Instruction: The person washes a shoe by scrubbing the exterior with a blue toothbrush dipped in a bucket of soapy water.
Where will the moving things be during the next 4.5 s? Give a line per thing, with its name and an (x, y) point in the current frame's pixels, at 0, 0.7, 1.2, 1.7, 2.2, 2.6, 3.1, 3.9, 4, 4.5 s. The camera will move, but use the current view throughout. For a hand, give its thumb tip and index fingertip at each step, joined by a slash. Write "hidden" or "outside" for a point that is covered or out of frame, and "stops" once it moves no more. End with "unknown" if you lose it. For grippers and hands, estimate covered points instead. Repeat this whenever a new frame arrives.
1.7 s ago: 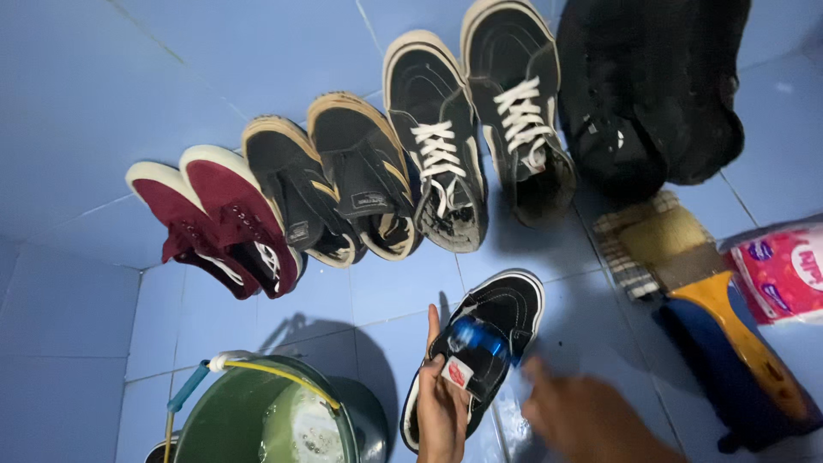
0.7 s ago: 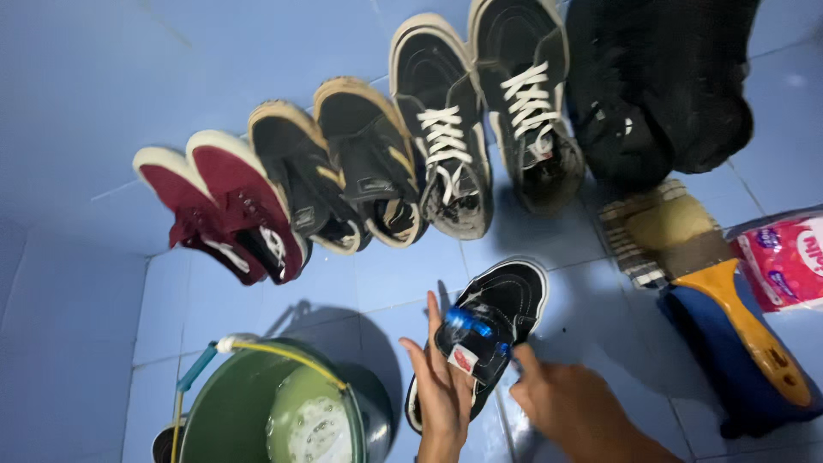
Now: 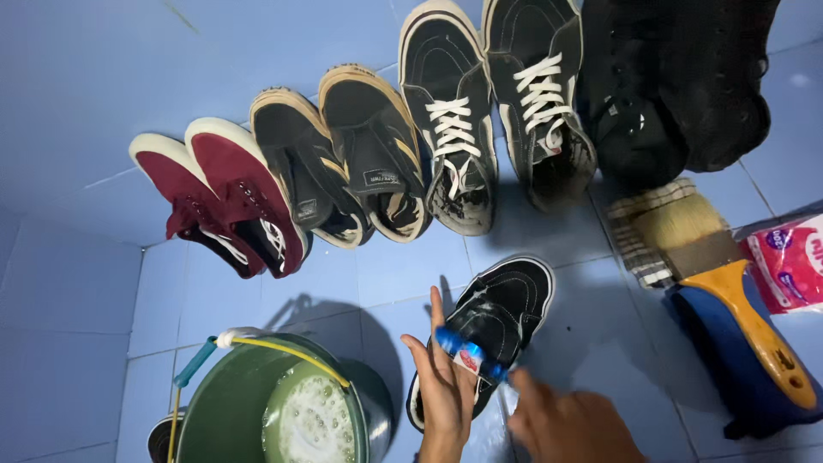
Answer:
blue toothbrush: (476, 356) (486, 358) (504, 328) (497, 332) (495, 335) (503, 323) (478, 360) (472, 359) (484, 342) (475, 359)
left hand: (407, 339)/(437, 293) (408, 338)/(437, 294) (407, 340)/(437, 294) (412, 337)/(437, 294) (470, 351)/(431, 296) (424, 331)/(433, 296) (420, 331)/(437, 293) stops
right hand: (522, 414)/(521, 383) (529, 419)/(528, 373) (529, 402)/(537, 369) (533, 399)/(535, 372) (536, 395)/(545, 369) (535, 394)/(540, 375) (524, 418)/(522, 385) (511, 409)/(514, 393) (523, 401)/(524, 390) (503, 424)/(512, 398)

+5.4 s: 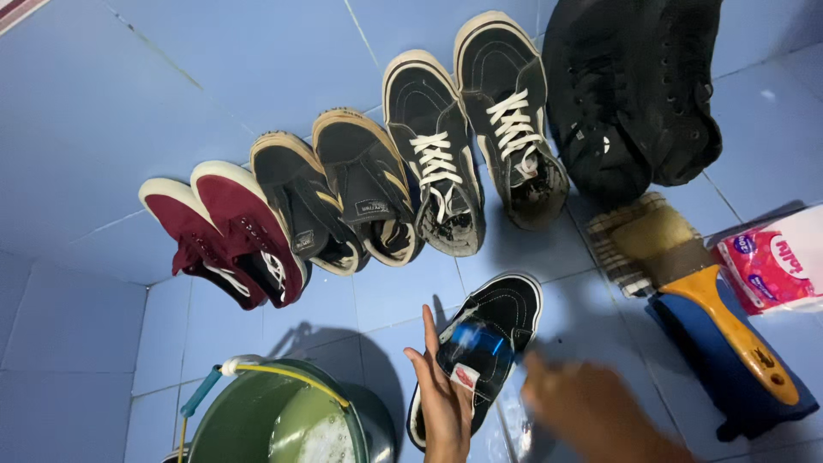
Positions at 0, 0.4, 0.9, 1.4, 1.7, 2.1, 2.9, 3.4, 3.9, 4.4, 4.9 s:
blue toothbrush: (492, 345) (482, 360) (493, 347) (501, 327) (505, 328) (477, 377) (496, 345) (496, 336) (477, 365) (500, 330) (487, 357)
right hand: (530, 398)/(539, 383) (524, 413)/(523, 392) (521, 407)/(532, 394) (537, 391)/(543, 375) (542, 395)/(543, 366) (521, 435)/(525, 424) (547, 387)/(546, 370) (528, 397)/(528, 380) (512, 414)/(516, 400) (530, 383)/(541, 380) (529, 402)/(542, 398)

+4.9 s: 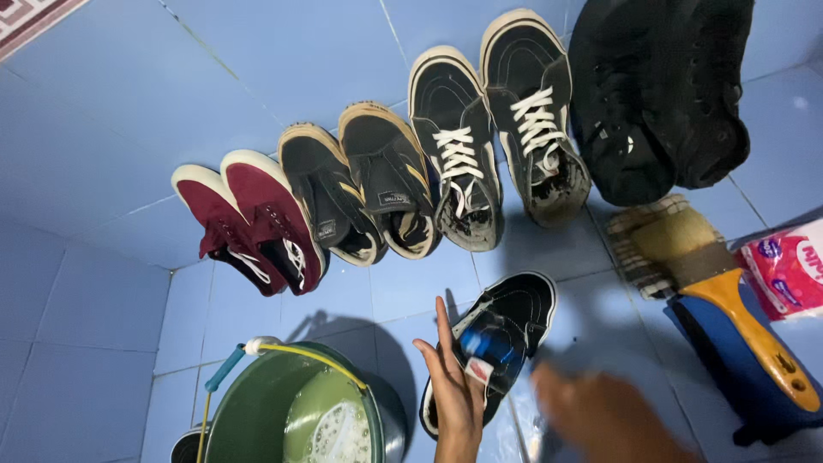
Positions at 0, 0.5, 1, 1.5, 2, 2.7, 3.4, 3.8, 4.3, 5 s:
blue toothbrush: (500, 351) (488, 363) (487, 353) (504, 334) (489, 363) (517, 317) (503, 342) (519, 319) (513, 325) (489, 362)
right hand: (541, 396)/(555, 394) (526, 414)/(528, 397) (530, 405)/(539, 395) (539, 401)/(548, 394) (537, 409)/(542, 401) (557, 379)/(557, 375) (532, 409)/(540, 400) (549, 376)/(561, 373) (557, 391)/(553, 378) (546, 414)/(546, 405)

